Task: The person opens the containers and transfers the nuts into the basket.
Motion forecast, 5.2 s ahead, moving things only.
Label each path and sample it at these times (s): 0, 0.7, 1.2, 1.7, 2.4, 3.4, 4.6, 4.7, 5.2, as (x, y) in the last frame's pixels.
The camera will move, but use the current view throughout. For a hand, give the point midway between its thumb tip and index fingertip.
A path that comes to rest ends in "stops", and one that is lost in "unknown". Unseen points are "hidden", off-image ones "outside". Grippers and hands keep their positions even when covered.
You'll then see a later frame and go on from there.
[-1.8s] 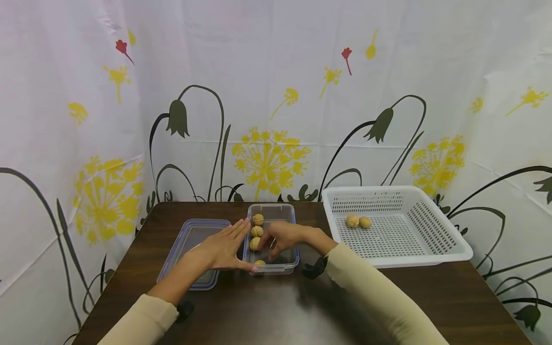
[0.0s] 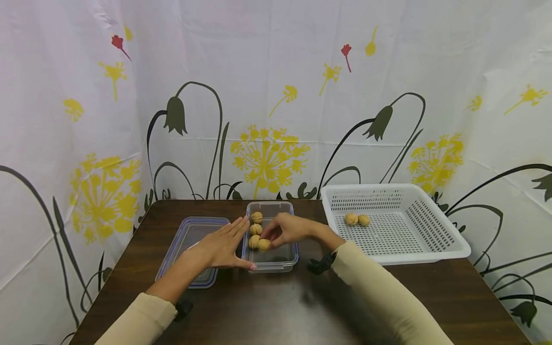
tan walnut: (264, 244) (283, 228) (308, 215) (338, 206) (360, 223) (356, 239) stops
right hand: (255, 243) (274, 226) (298, 216) (327, 207) (348, 223) (351, 229) (316, 208) (311, 209) (285, 217)

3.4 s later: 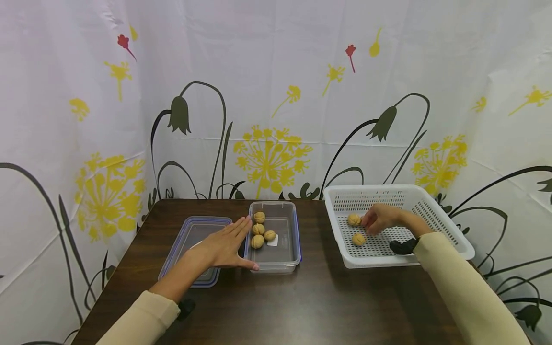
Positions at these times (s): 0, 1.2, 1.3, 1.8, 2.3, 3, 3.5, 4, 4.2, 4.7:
tan walnut: (257, 241) (257, 241) (257, 241) (257, 241) (257, 241) (257, 241) (257, 247) (257, 252) (258, 253) (264, 247)
right hand: (353, 230) (319, 208) (314, 209) (288, 217) (267, 229) (252, 241) (250, 249) (248, 251) (249, 251) (254, 247)

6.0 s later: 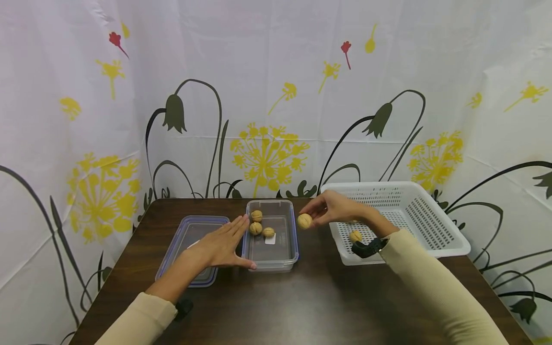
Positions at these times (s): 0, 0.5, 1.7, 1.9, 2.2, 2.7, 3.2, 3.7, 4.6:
tan walnut: (304, 221) (332, 211) (365, 225) (366, 226) (366, 229) stops
right hand: (295, 221) (321, 211) (355, 225) (355, 226) (355, 228) (356, 220) (344, 206) (330, 202) (288, 210)

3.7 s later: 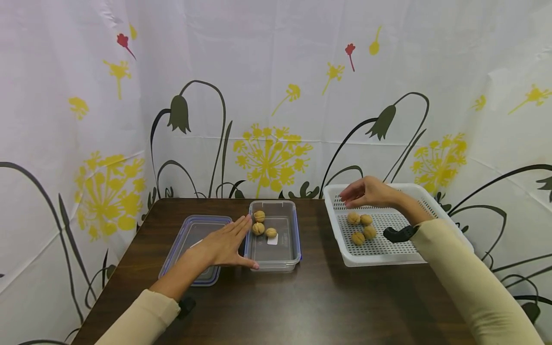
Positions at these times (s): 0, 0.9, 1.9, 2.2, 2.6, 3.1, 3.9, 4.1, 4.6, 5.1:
small tan walnut: (271, 233) (271, 233) (271, 233) (271, 233) (268, 235) (265, 239) (262, 246) (262, 245) (265, 242) (279, 236)
right hand: (332, 203) (291, 211) (264, 227) (263, 230) (260, 236) (257, 239) (252, 246) (253, 245) (255, 242) (269, 235)

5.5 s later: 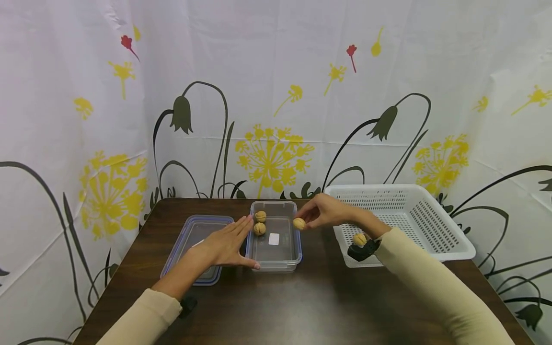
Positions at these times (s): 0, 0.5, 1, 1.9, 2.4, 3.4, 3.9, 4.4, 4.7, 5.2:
small tan walnut: (299, 223) (329, 215) (353, 215) (359, 226) stops
right hand: (289, 224) (318, 215) (341, 216) (349, 226) (348, 226) (322, 209) (297, 211) (272, 221) (262, 225) (253, 228)

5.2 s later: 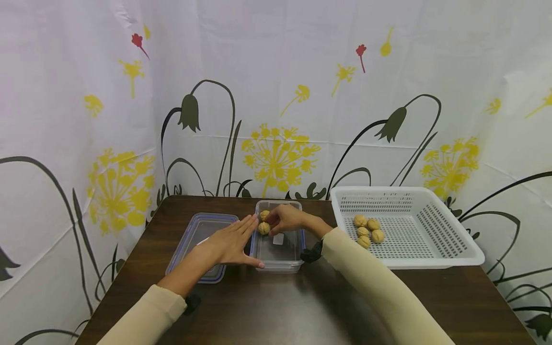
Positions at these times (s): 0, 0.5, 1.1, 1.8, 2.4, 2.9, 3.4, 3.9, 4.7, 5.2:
tan walnut: (264, 228) (264, 233) (264, 237) (266, 237) (275, 233) (293, 224) (320, 216) (342, 212) (368, 221) (370, 224)
right hand: (257, 227) (255, 231) (255, 236) (257, 236) (265, 231) (283, 222) (311, 215) (331, 212) (356, 220) (358, 224)

